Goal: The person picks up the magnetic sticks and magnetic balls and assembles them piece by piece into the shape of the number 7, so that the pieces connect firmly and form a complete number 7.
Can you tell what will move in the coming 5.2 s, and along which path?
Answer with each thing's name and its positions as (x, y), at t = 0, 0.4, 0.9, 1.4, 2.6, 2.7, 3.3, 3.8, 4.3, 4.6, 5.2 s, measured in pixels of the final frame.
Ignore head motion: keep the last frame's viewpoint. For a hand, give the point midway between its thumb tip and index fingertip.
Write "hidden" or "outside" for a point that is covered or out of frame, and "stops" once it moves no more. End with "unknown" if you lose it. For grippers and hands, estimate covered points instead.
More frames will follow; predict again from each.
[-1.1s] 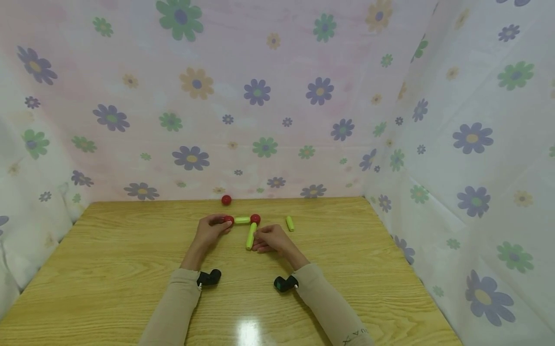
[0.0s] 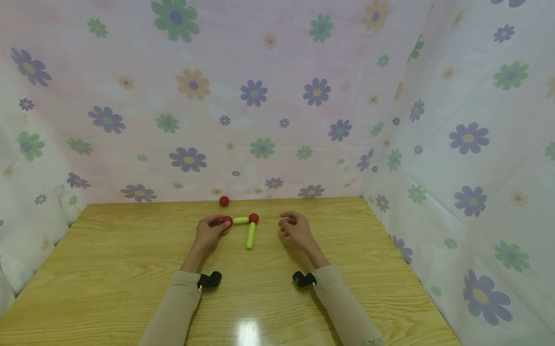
short yellow-green magnetic stick: (288, 224) (288, 224) (287, 224) (287, 223) (280, 233) (279, 235) (275, 243) (268, 247) (262, 251) (258, 253) (251, 259)
right hand: (285, 220) (296, 218) (294, 224) (294, 225) (287, 236) (285, 238) (281, 245) (275, 250) (267, 251) (264, 253) (257, 259)

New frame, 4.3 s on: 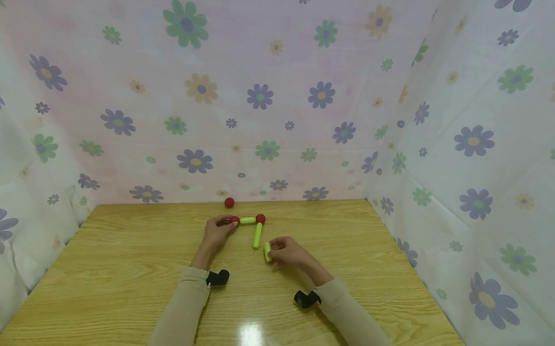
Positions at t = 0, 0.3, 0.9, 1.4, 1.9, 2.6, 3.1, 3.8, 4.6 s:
short yellow-green magnetic stick: (267, 252) (263, 254) (256, 259) (255, 258) (255, 256) (255, 256) (255, 255) (258, 251) (257, 250)
right hand: (272, 252) (268, 254) (262, 259) (260, 258) (259, 256) (260, 256) (259, 255) (261, 250) (261, 250)

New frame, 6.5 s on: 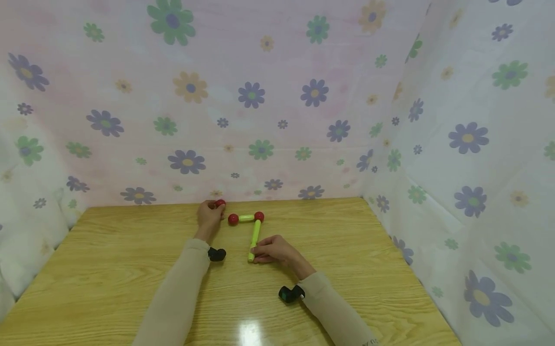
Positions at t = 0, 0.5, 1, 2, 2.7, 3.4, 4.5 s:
red magnetic ball: (220, 204) (211, 210) (209, 220) (231, 236) (240, 250) (242, 253) (245, 256)
left hand: (225, 204) (215, 207) (215, 218) (236, 235) (248, 250) (251, 255) (252, 259)

